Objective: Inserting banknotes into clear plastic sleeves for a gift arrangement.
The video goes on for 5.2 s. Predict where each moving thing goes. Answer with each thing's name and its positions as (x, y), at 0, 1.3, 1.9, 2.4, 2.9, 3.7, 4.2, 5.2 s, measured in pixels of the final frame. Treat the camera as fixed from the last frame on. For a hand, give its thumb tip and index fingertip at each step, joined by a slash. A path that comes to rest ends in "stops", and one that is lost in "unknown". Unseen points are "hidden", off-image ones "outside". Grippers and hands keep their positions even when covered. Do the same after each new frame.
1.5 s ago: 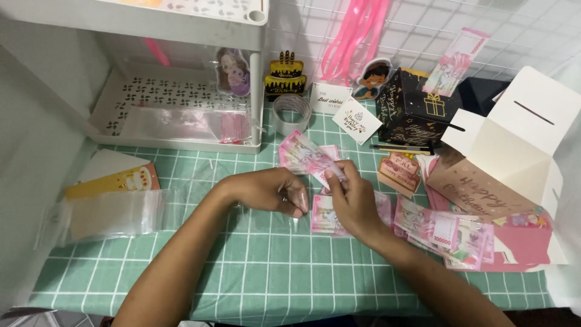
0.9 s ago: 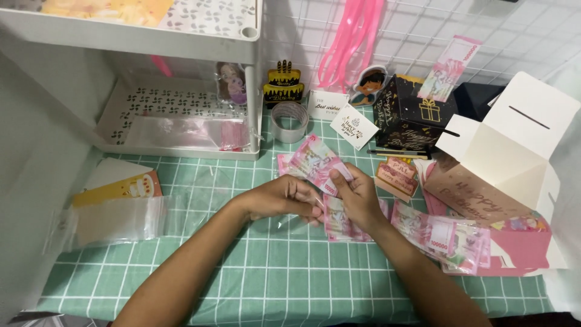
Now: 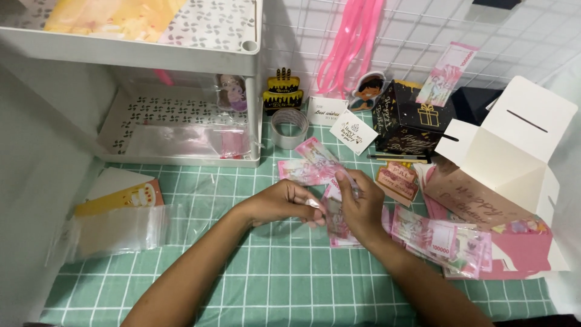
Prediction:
pink 100000 banknote: (324, 163) (356, 150) (401, 120) (413, 172) (426, 197) (396, 215) (387, 222) (373, 216)
clear plastic sleeve: (300, 223) (325, 208) (342, 185) (354, 202) (357, 207) (348, 212) (341, 217) (354, 216)
left hand: (321, 218)/(328, 213) (334, 201)/(343, 181) (342, 191)/(355, 166) (354, 198)/(372, 164) (356, 205)/(376, 175) (346, 206)/(368, 176) (344, 215)/(371, 185) (363, 218)/(337, 216)
right hand: (340, 171)/(337, 183) (364, 157)/(395, 108) (413, 121)/(398, 98) (418, 178)/(447, 143) (426, 208)/(433, 231) (399, 219)/(400, 218) (392, 229)/(390, 231) (395, 214)/(391, 211)

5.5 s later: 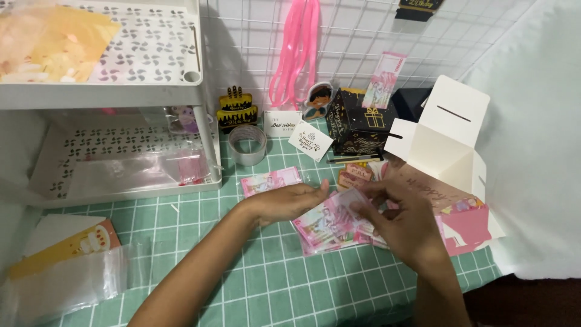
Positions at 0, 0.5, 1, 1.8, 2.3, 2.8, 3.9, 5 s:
pink 100000 banknote: (333, 218) (337, 207) (329, 205) (318, 203) (316, 202) (312, 204) (310, 215) (252, 227)
clear plastic sleeve: (327, 221) (329, 213) (324, 209) (316, 204) (314, 203) (311, 205) (310, 215) (255, 231)
left hand: (330, 184)/(342, 215) (323, 157)/(345, 205) (320, 153)/(336, 173) (310, 145)/(333, 167) (308, 140)/(347, 173) (313, 140)/(348, 171) (314, 154)/(333, 184) (291, 220)/(289, 214)
right hand: (353, 205)/(358, 190) (365, 186)/(363, 176) (352, 185)/(347, 168) (340, 196)/(346, 173) (336, 194)/(348, 178) (330, 195)/(336, 182) (329, 199)/(325, 180) (330, 238)/(314, 183)

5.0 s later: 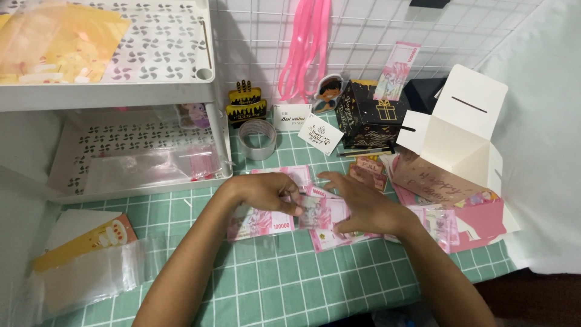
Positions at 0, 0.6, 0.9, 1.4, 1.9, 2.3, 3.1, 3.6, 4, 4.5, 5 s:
clear plastic sleeve: (264, 227) (263, 231) (268, 228) (265, 225) (268, 225) (262, 228) (260, 238) stops
pink 100000 banknote: (323, 212) (325, 223) (328, 219) (323, 214) (326, 216) (321, 217) (332, 221) stops
left hand: (300, 215)/(298, 209) (306, 215)/(294, 220) (319, 209)/(303, 217) (311, 205)/(292, 212) (316, 198)/(300, 209) (308, 205)/(294, 210) (289, 216)/(285, 212) (292, 198)/(292, 166) (295, 198)/(292, 177) stops
right hand: (340, 233)/(323, 178) (346, 258)/(316, 197) (344, 253)/(321, 192) (330, 203)/(324, 187) (340, 227)/(322, 201) (345, 244)/(321, 187) (338, 182)/(336, 179) (313, 182)/(315, 176) (313, 181)/(309, 175) stops

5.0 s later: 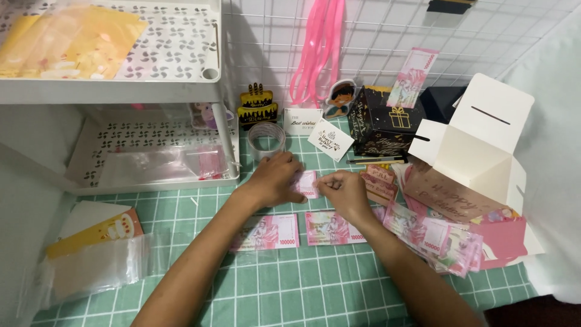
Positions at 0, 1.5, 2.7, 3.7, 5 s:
pink 100000 banknote: (265, 233) (265, 233) (285, 239) (317, 223) (317, 223)
clear plastic sleeve: (263, 237) (263, 237) (263, 237) (235, 257) (246, 246)
pink banknote in clear sleeve: (290, 185) (344, 195) (287, 185) stops
pink 100000 banknote: (337, 227) (337, 227) (334, 232) (358, 204) (356, 211)
left hand: (303, 202)/(298, 178) (328, 195)/(325, 190) (293, 237)/(289, 228) (252, 265)/(259, 254) (273, 235)/(274, 230)
right hand: (316, 188)/(316, 183) (354, 205)/(364, 161) (328, 225)/(327, 223) (350, 198)/(348, 200) (348, 204)/(347, 204)

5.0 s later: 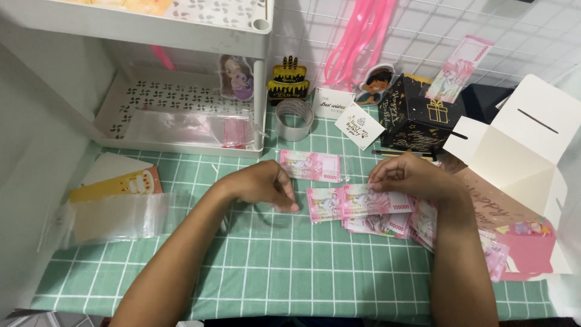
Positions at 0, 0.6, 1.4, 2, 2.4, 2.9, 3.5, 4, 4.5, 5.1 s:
clear plastic sleeve: (263, 218) (264, 214) (266, 222) (297, 195) (306, 198) (367, 186) (380, 169) (378, 171) (371, 177) (364, 178)
pink 100000 banknote: (377, 200) (370, 199) (345, 178) (364, 172) (377, 160) (422, 158) (435, 173) (423, 184) (418, 195) (404, 193)
left hand: (293, 210)/(294, 206) (302, 208)/(300, 206) (303, 212)/(310, 207) (311, 201)/(326, 187) (317, 205)/(337, 189) (367, 181)/(381, 177) (366, 186)/(375, 175) (364, 191)/(379, 180) (364, 195)/(380, 186) (363, 193)/(376, 188)
right hand: (373, 190)/(371, 190) (366, 188)/(365, 190) (344, 170)/(334, 165) (353, 163)/(347, 162) (367, 155)/(364, 146) (426, 138)/(427, 118) (433, 159)/(438, 137) (410, 167)/(409, 154) (391, 180)/(385, 172) (408, 181)/(394, 164)

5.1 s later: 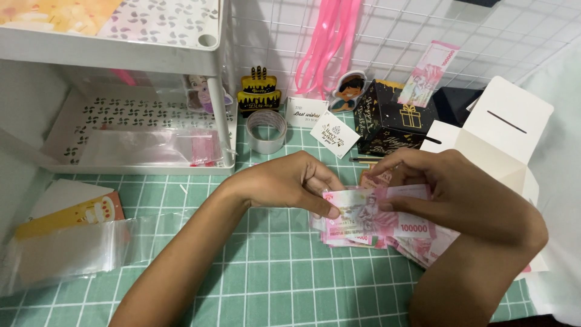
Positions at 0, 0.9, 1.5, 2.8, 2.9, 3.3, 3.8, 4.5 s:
clear plastic sleeve: (325, 215) (320, 213) (316, 209) (314, 197) (313, 197) (310, 202) (306, 203) (305, 203)
pink 100000 banknote: (379, 213) (354, 205) (340, 203) (321, 193) (318, 194) (311, 200) (305, 203) (304, 203)
left hand: (335, 216)/(349, 209) (340, 219)/(330, 216) (345, 161)/(297, 174) (329, 132)/(328, 190) (330, 131)/(308, 178) (332, 131)/(314, 186) (331, 131)/(354, 183) (330, 130)/(353, 178)
right hand: (382, 200)/(367, 182) (379, 200)/(368, 182) (382, 189)/(376, 181) (365, 187)/(357, 170) (359, 191)/(354, 178) (358, 202)/(350, 183) (350, 215)/(341, 196) (353, 212)/(337, 192)

